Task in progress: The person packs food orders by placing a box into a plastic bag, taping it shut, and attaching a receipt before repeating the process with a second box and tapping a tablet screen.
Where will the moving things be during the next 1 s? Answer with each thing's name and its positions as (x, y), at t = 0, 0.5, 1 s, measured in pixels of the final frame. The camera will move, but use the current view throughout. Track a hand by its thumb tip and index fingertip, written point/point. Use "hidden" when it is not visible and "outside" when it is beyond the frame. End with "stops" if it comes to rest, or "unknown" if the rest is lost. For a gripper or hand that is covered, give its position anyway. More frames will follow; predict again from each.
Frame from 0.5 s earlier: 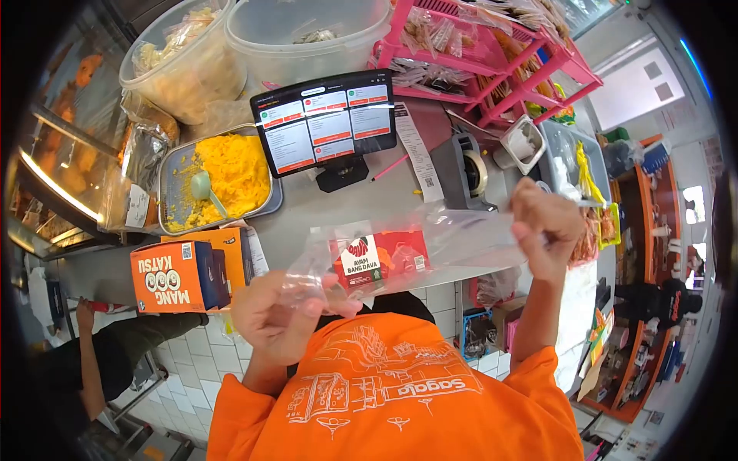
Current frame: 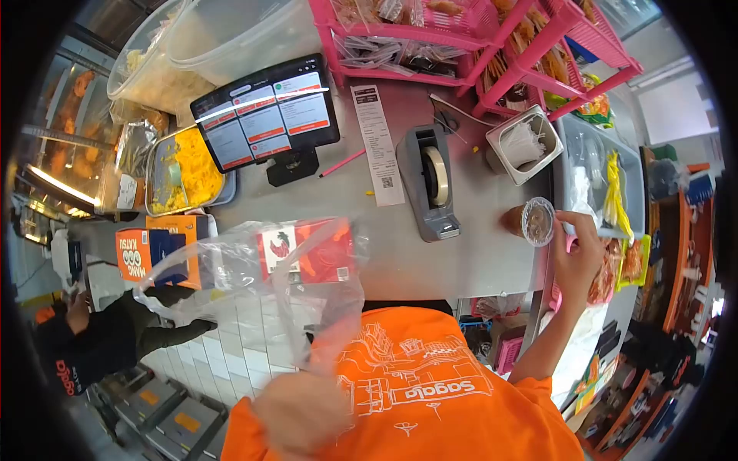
left hand: (326, 446)/(316, 427) (508, 289)/(493, 288) (519, 280)/(508, 277)
right hand: (565, 224)/(566, 220) (616, 244)/(616, 243) (611, 244)/(612, 244)

